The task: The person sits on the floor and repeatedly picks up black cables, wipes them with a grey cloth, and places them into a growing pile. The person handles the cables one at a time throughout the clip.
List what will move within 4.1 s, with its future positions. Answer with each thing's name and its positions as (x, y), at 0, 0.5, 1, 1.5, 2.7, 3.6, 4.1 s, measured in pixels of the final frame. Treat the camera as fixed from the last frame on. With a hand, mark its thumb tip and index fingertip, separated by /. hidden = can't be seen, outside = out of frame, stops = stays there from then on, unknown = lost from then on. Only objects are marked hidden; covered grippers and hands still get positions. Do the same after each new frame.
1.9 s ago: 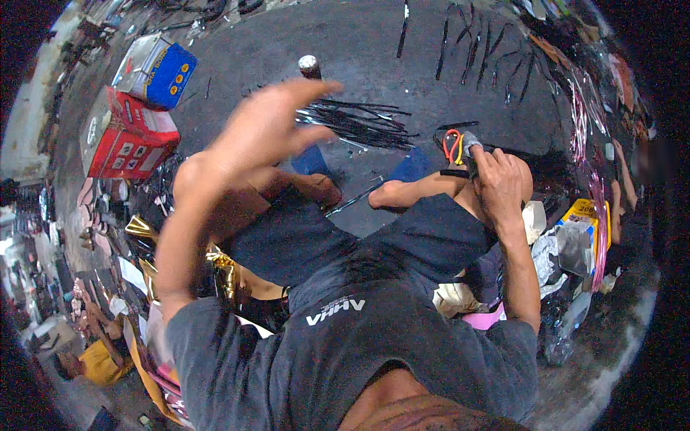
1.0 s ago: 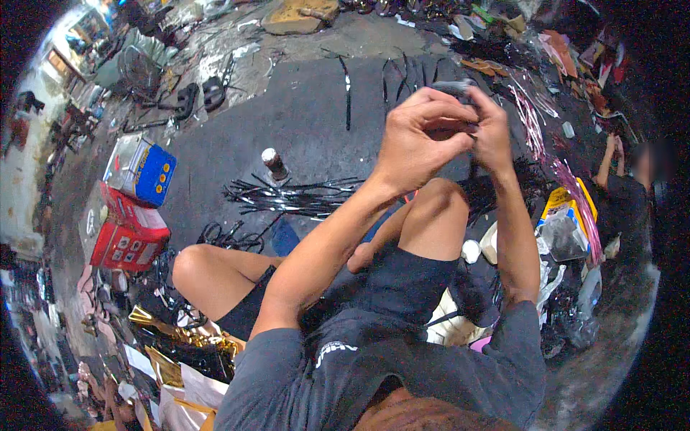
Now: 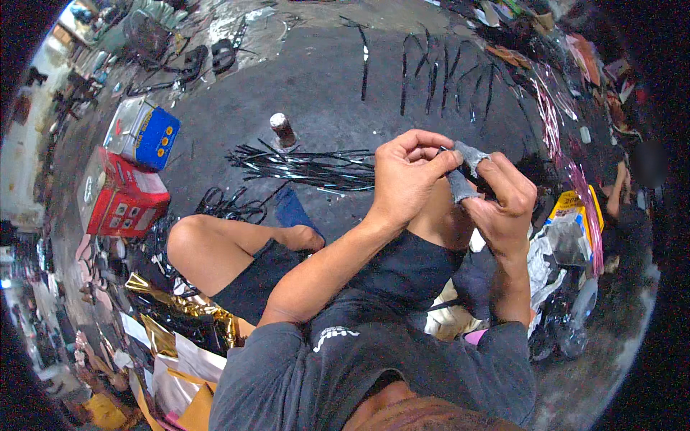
grey cloth: (465, 172) (475, 189) (491, 187) (470, 164) (449, 108) (333, 211) (332, 213)
black cable strip: (470, 176) (459, 170) (391, 124) (365, 157) hidden hidden hidden
black cable strip: (474, 95) (474, 95) (474, 95) (474, 95) (424, 127) (346, 215) (340, 215)
left hand: (455, 155)/(450, 143) (459, 176)/(458, 160) (290, 80)/(294, 79) (230, 144)/(230, 154) (411, 133)/(403, 130) (319, 206)/(314, 197) (312, 207)/(306, 197)
right hand: (468, 187)/(475, 168) (476, 201)/(479, 177) (496, 197)/(493, 180) (474, 170)/(470, 165) (458, 107)/(444, 103) (344, 231)/(338, 202) (342, 229)/(341, 213)

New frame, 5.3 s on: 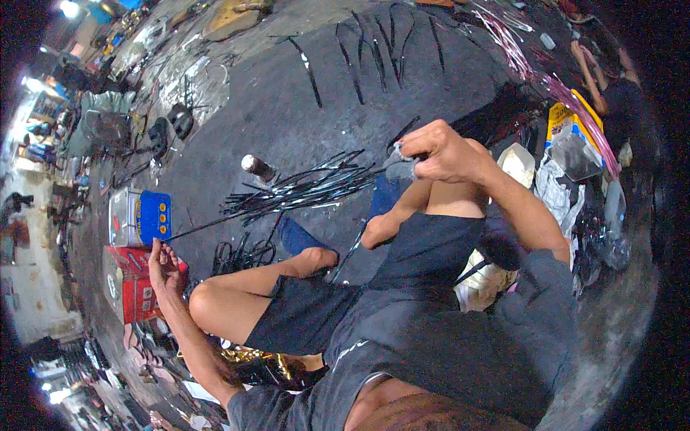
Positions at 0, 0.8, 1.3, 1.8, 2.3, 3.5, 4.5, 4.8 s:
grey cloth: (400, 165) (437, 92) (416, 81) (376, 179) (324, 244) (350, 252) (376, 87) (361, 100)
black cable strip: (439, 45) (439, 45) (437, 62) (348, 236) (325, 248) (251, 274) hidden hidden
left hand: (155, 240)/(161, 244) (175, 265)/(172, 261) (354, 163)/(339, 133) (343, 227)/(336, 210) (313, 243)/(304, 241) (142, 288)/(150, 282) (195, 245)/(174, 221) (254, 250)/(239, 222)
right hand: (418, 165)/(415, 157) (436, 92)/(445, 89) (427, 86)/(430, 86) (381, 209)/(358, 178) (341, 256)/(329, 237) (367, 262)/(365, 250) (381, 94)/(375, 79) (359, 105)/(364, 91)

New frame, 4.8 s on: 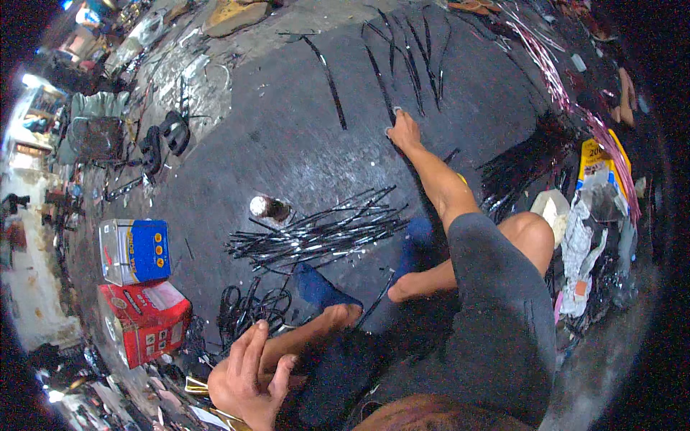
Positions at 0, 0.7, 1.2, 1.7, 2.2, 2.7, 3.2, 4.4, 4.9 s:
grey cloth: (392, 121) (374, 136) (419, 314) (369, 354) (374, 349) (377, 362) (440, 306) (438, 78) (436, 50)
black cable strip: (381, 86) (392, 116) (395, 349) (372, 356) (372, 353) (349, 370) (288, 325) hidden hidden
left hand: (286, 361)/(264, 329) (333, 342)/(303, 310) (392, 337)/(380, 326) (341, 352)/(334, 340) (357, 342)/(351, 334) (316, 355)/(318, 353) (161, 316)/(165, 315) (257, 337)/(253, 334) (186, 345)/(182, 337)
right hand: (390, 127)/(397, 110) (389, 159)/(380, 131) (421, 336)/(409, 297) (379, 361)/(375, 347) (386, 355)/(383, 346) (390, 366)/(388, 362) (451, 309)/(444, 301) (436, 78)/(441, 76) (435, 45)/(430, 47)

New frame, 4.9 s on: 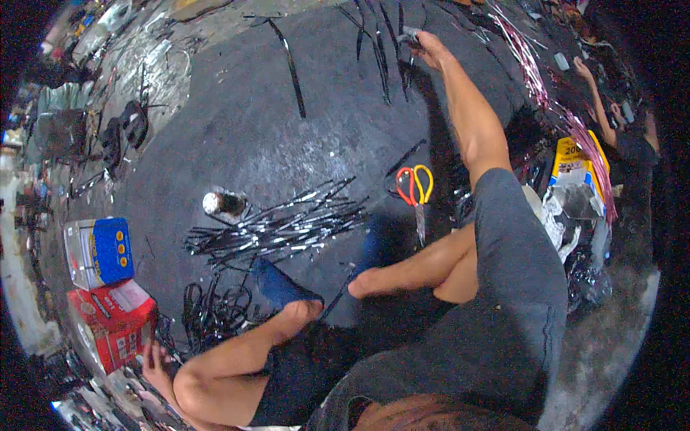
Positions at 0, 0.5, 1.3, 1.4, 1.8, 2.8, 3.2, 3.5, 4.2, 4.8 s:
grey cloth: (409, 37) (401, 62) outside (391, 66) (353, 285) (319, 359) (317, 364) (314, 389) (384, 335) (425, 116)
black cable strip: (398, 56) (401, 55) (403, 51) (350, 184) (342, 329) (311, 354) (309, 359) (290, 383) (235, 339) hidden
left hand: (155, 349)/(151, 341) (185, 351)/(182, 349) (123, 332)/(98, 305) (223, 313)/(190, 268) (338, 352)/(328, 328) (298, 347)/(290, 341) (293, 359)/(287, 349) (291, 390)/(282, 378) (117, 348)/(120, 343) (197, 303)/(190, 286)
right hand: (408, 31)/(402, 34) (397, 57)/(405, 61) outside (400, 70)/(387, 100) (348, 286)/(348, 294) (333, 362)/(320, 353) (334, 371)/(331, 365) (336, 392)/(333, 388) (406, 342)/(406, 334) (429, 123)/(424, 110)

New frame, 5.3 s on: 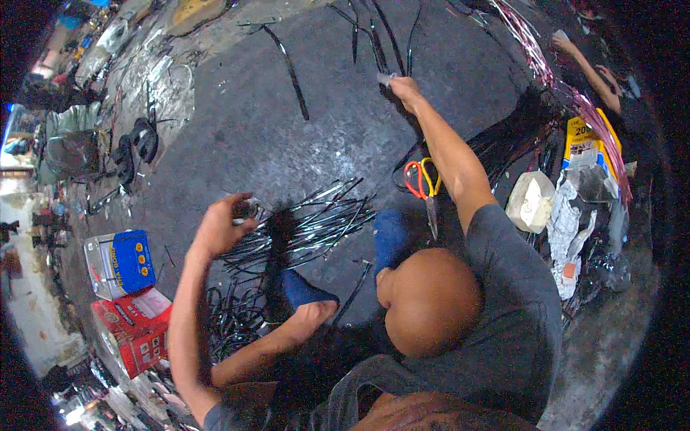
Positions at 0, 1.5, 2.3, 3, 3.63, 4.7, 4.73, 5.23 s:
grey cloth: (385, 80) hidden (327, 93) (339, 139) (371, 118) (327, 205) (325, 209) (337, 216)
black cable strip: (377, 48) (259, 92) (284, 68) (311, 136) (137, 225) (344, 201) (341, 203) (348, 201)
black cable strip: hidden (308, 127) (334, 134) (420, 139) stops
left hand: (254, 225)/(249, 197) (124, 34)/(136, 28) unknown
right hand: (383, 80)/(384, 84) (451, 249)/(451, 239) (336, 100)/(328, 84) (338, 138)/(320, 131) (373, 117)/(371, 112) (338, 225)/(328, 196) (338, 227)/(329, 199) (345, 221)/(338, 205)

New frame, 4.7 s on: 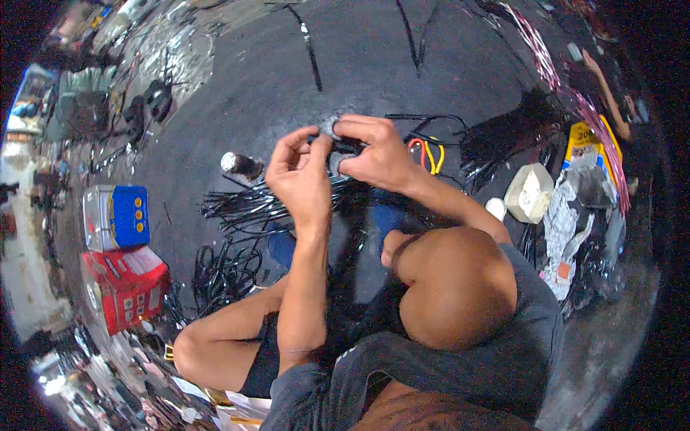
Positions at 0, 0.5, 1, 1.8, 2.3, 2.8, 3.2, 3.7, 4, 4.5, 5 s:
grey cloth: (332, 143) (342, 160) (339, 163) (410, 194) (427, 178) (410, 124) (371, 153) (353, 160) (333, 171) (394, 174) (417, 112)
black cable strip: (347, 145) (350, 154) (330, 156) (330, 201) (326, 211) (330, 200) hidden hidden hidden hidden hidden
black cable strip: (425, 117) (425, 117) (425, 117) (425, 117) (425, 117) (424, 112) (370, 157) (344, 158) (320, 169) (302, 196) (322, 200)
left hand: (324, 137)/(315, 130) (324, 159)/(319, 153) (311, 160)/(310, 158) (228, 198)/(233, 202) (226, 201)/(229, 209) (300, 174)/(290, 168) (358, 160)/(354, 156) (337, 159)/(336, 157) (311, 168)/(310, 166) (206, 204)/(210, 207) (263, 185)/(248, 185)
right hand: (342, 161)/(337, 134) (350, 166)/(344, 150) (349, 168)/(348, 158) (419, 201)/(419, 194) (434, 184)/(430, 175) (412, 141)/(415, 114) (372, 164)/(367, 146) (358, 167)/(356, 157) (346, 178)/(341, 171) (406, 176)/(402, 171) (413, 113)/(423, 106)

